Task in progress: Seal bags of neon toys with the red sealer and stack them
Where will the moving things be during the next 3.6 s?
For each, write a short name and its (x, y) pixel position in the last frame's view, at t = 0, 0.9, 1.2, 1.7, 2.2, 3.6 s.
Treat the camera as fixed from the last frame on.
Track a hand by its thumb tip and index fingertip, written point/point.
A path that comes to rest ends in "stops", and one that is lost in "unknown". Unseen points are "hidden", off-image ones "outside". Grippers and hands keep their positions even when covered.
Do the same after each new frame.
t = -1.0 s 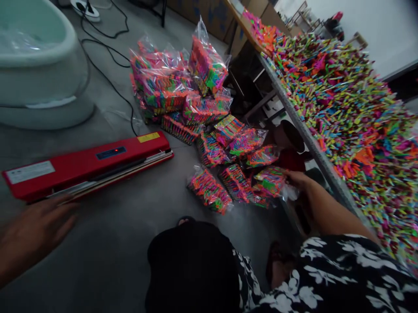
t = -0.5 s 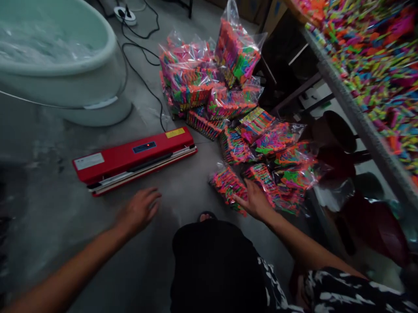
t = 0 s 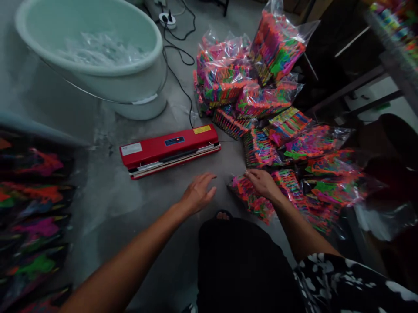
clear bag of neon toys: (252, 197) (207, 186) (199, 188) (188, 190) (192, 202) (192, 187)
left hand: (215, 188)/(219, 177) (189, 193)/(183, 193) (180, 196)/(169, 199) (158, 191)/(149, 195) (158, 179)/(149, 183) (159, 170)/(160, 173)
right hand: (246, 173)/(243, 178) (247, 177)/(247, 179) (229, 209)/(229, 167) (211, 173)/(209, 178) (196, 165)/(202, 170) (201, 157)/(201, 159)

